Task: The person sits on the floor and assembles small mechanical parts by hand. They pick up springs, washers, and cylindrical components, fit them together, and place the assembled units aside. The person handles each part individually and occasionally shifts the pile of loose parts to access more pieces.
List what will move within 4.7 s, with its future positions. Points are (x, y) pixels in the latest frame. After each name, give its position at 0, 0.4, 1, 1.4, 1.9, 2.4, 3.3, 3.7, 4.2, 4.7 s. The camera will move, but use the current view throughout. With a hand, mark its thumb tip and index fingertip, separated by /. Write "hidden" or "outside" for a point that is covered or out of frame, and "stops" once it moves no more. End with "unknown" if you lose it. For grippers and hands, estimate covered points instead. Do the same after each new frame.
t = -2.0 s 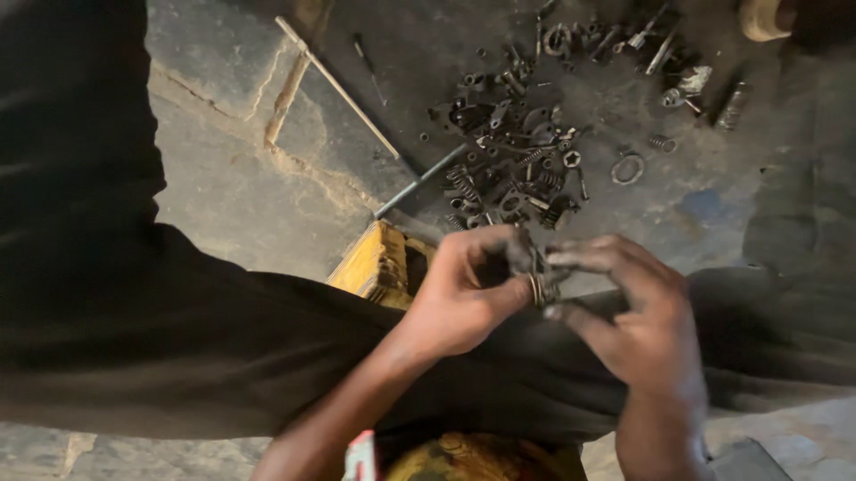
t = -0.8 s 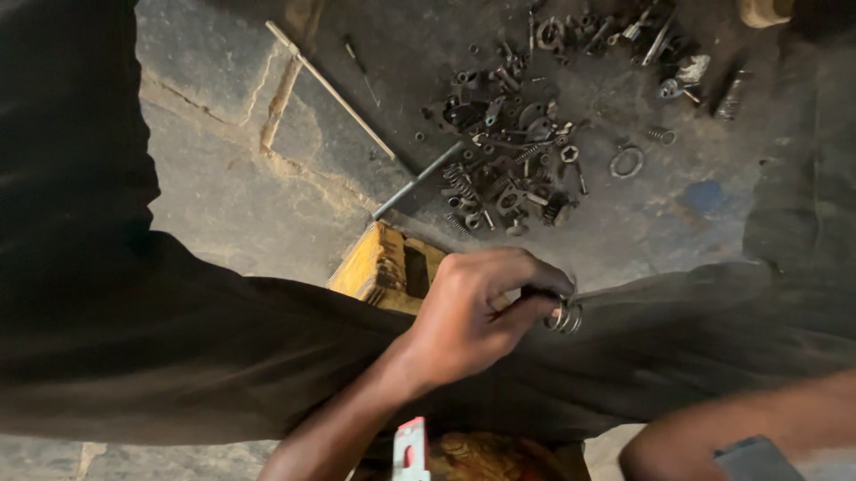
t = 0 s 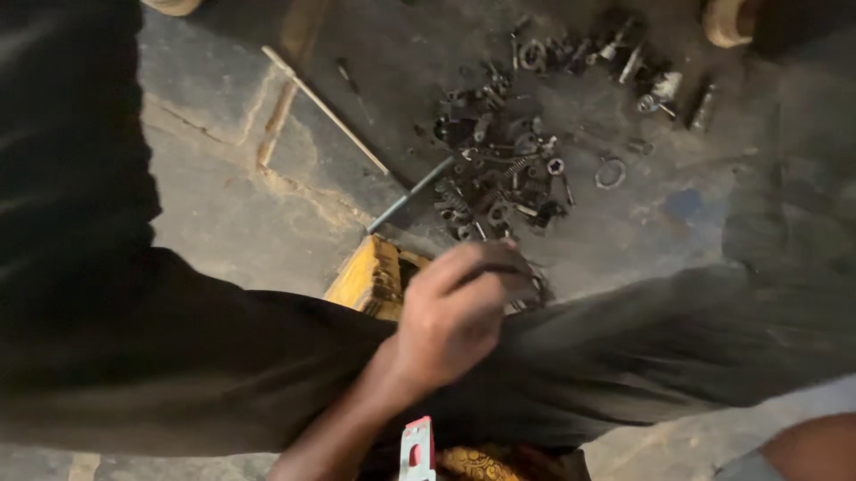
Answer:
metal coil spring: (530, 290) (542, 303) (538, 280) (546, 290) (528, 274) (537, 290) (536, 288) (538, 292) (521, 300) (527, 289)
thin dark string: hidden hidden hidden (510, 199) (538, 203) (517, 199) (527, 233) (556, 285) (538, 284) (546, 286)
left hand: (495, 291)/(521, 282) (531, 287)/(541, 280) (513, 279)/(534, 258) (520, 310)/(541, 280) (542, 301)/(530, 256) (519, 308)/(546, 270) (524, 289)/(527, 280) (508, 300)/(530, 289) (515, 292)/(516, 297) (508, 303)/(516, 298)
right hand: (621, 335)/(635, 273) (559, 344)/(577, 280) (556, 297)/(561, 285) (567, 299)/(569, 280) (557, 285)/(570, 281) (563, 286)/(579, 275) (546, 293)/(555, 281) (560, 278)/(575, 270) (551, 290)/(556, 277) (560, 287)/(567, 276)

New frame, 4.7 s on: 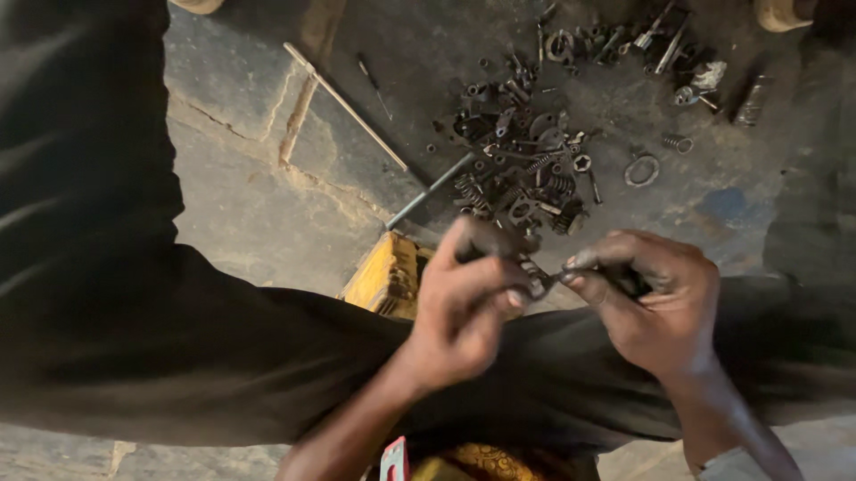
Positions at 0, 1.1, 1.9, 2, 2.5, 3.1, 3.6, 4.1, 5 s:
metal coil spring: (534, 281) (533, 272) (539, 293) (548, 303) (538, 283) (539, 283) (543, 285) (539, 275) (554, 300)
thin dark string: (555, 277) (551, 274) (587, 237) (591, 240) (593, 247) (523, 208) (567, 286) (582, 286) (536, 270)
left hand: (514, 296)/(522, 291) (492, 286)/(519, 269) (499, 294)/(513, 287) (507, 296)/(518, 292) (530, 302)/(516, 290) (516, 299)/(518, 295) (510, 296)/(520, 292) (511, 290)/(511, 269) (505, 309)/(538, 303)
right hand: (570, 277)/(578, 265) (556, 271)/(561, 264) (544, 332)/(558, 319) (542, 336)/(557, 326) (558, 322)/(581, 290) (571, 295)/(582, 267) (598, 271)/(598, 280) (640, 285)/(629, 280) (601, 258)/(596, 225)

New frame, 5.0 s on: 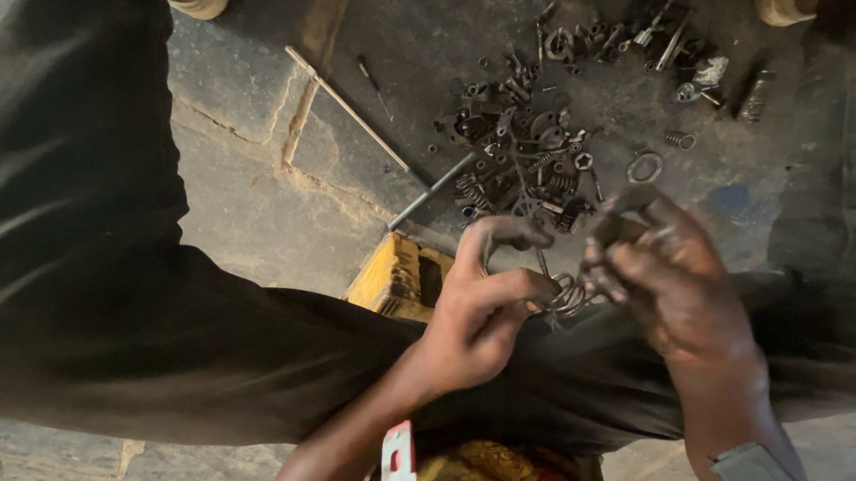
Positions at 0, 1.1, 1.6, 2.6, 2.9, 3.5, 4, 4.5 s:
metal coil spring: (566, 295) (508, 249) (504, 239) (433, 200) (264, 150) (508, 234) (547, 249) (532, 237)
thin dark string: (546, 265) (530, 285) (525, 278) (478, 265) (451, 362) hidden hidden hidden
left hand: (515, 305)/(549, 299) (494, 254)/(491, 249) (494, 254)/(492, 248) (433, 211)/(428, 189) (291, 121)/(281, 101) (498, 268)/(519, 205) (538, 283)/(543, 221) (519, 266)/(538, 213)
right hand: (614, 252)/(608, 218) (547, 282)/(531, 270) (521, 311)/(507, 262) (518, 328)/(514, 308) (465, 403)/(464, 400) (562, 257)/(590, 218) (561, 300)/(565, 256) (555, 280)/(544, 240)

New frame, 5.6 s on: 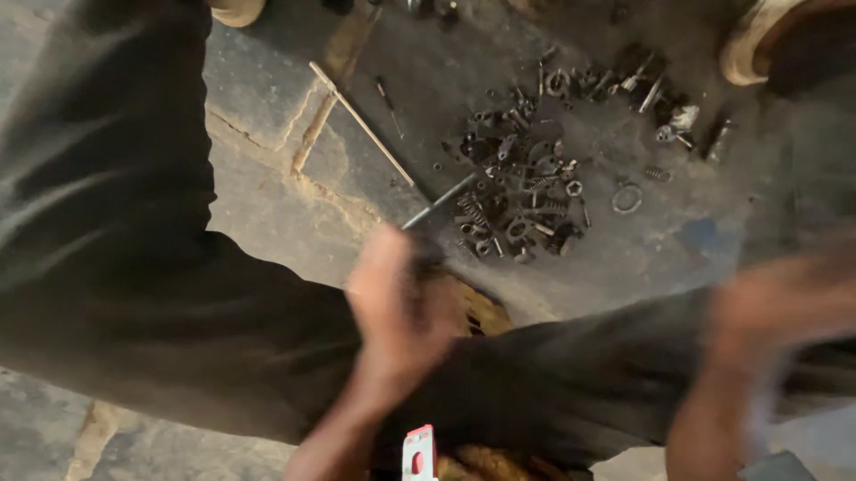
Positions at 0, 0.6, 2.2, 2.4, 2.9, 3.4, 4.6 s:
metal coil spring: (423, 257) (513, 296) hidden hidden hidden hidden hidden
left hand: (456, 265)/(462, 252) (519, 282)/(497, 284) (350, 222)/(330, 182) (352, 212)/(336, 171) (347, 201)/(337, 162) (338, 221)/(330, 184) (358, 210)/(363, 176)
right hand: (680, 202)/(685, 176) (500, 307)/(497, 292) (527, 99)/(533, 96) (455, 204)/(455, 169) (444, 130)/(453, 110) (441, 39)/(444, 11) (512, 103)/(516, 90)

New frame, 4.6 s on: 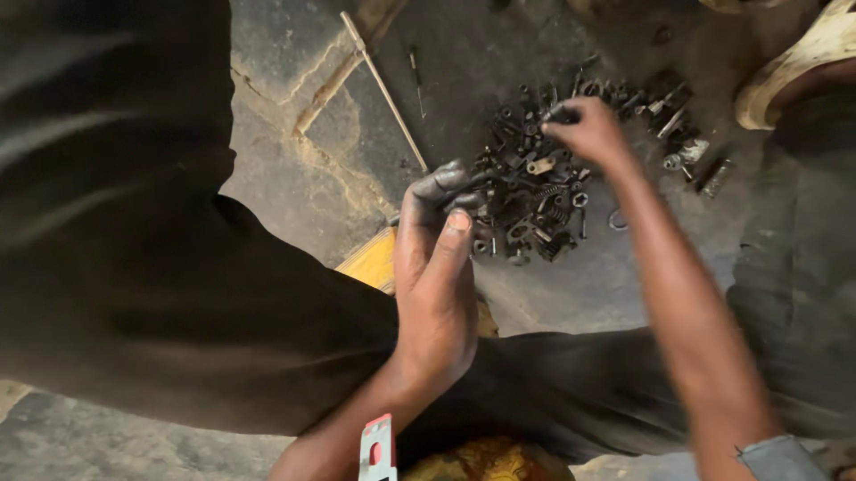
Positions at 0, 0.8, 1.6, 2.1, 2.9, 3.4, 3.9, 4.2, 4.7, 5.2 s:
long steel bolt: hidden hidden hidden hidden (640, 293) (652, 302) (598, 295) (610, 318) (610, 227) hidden
dark metal pin: hidden hidden hidden hidden hidden (604, 289) (623, 322) hidden hidden hidden
flat metal ring: hidden hidden hidden hidden (642, 268) (654, 273) (638, 286) (631, 280) hidden hidden
left hand: (458, 215)/(459, 176) (461, 204)/(463, 169) (483, 184)/(479, 145) (494, 175)/(490, 140) (589, 283)/(598, 256) (597, 298)/(606, 262) (571, 271)/(576, 257) (585, 287)/(591, 274) (621, 192)/(620, 172) outside
right hand: (546, 130)/(552, 119) (678, 196)/(680, 182) (544, 177)/(573, 135) (525, 191)/(527, 156) (680, 276)/(653, 271) (660, 298)/(662, 262) (681, 285)/(657, 279) (681, 270)/(651, 277) (676, 190)/(633, 179) outside

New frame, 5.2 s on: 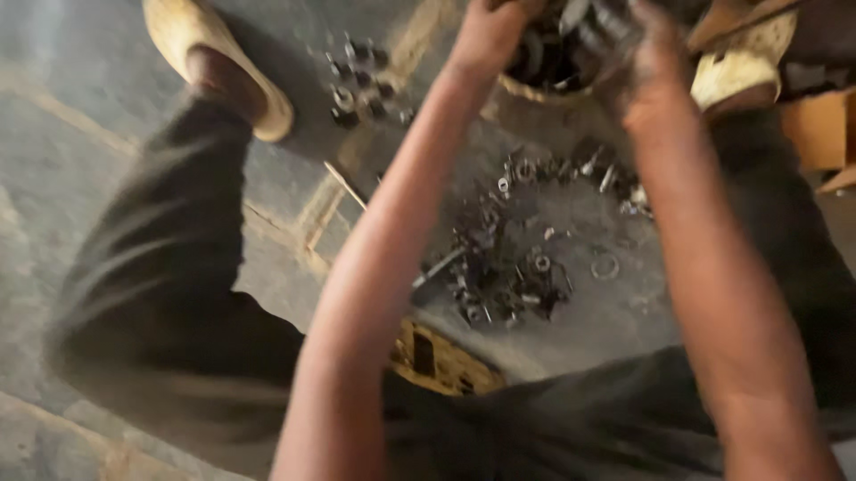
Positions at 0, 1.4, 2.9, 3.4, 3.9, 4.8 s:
dark engine valve: (344, 115) (344, 115) (292, 99) (306, 104) (290, 99) hidden
left hand: outside (430, 123)/(402, 77) (302, 95)/(288, 98) (326, 112)/(314, 92) (310, 96)/(295, 85) (322, 40)/(322, 34)
right hand: outside (443, 154)/(447, 110) (422, 164)/(429, 144) (429, 170)/(434, 144) (479, 172)/(497, 143) (480, 170)/(496, 146)

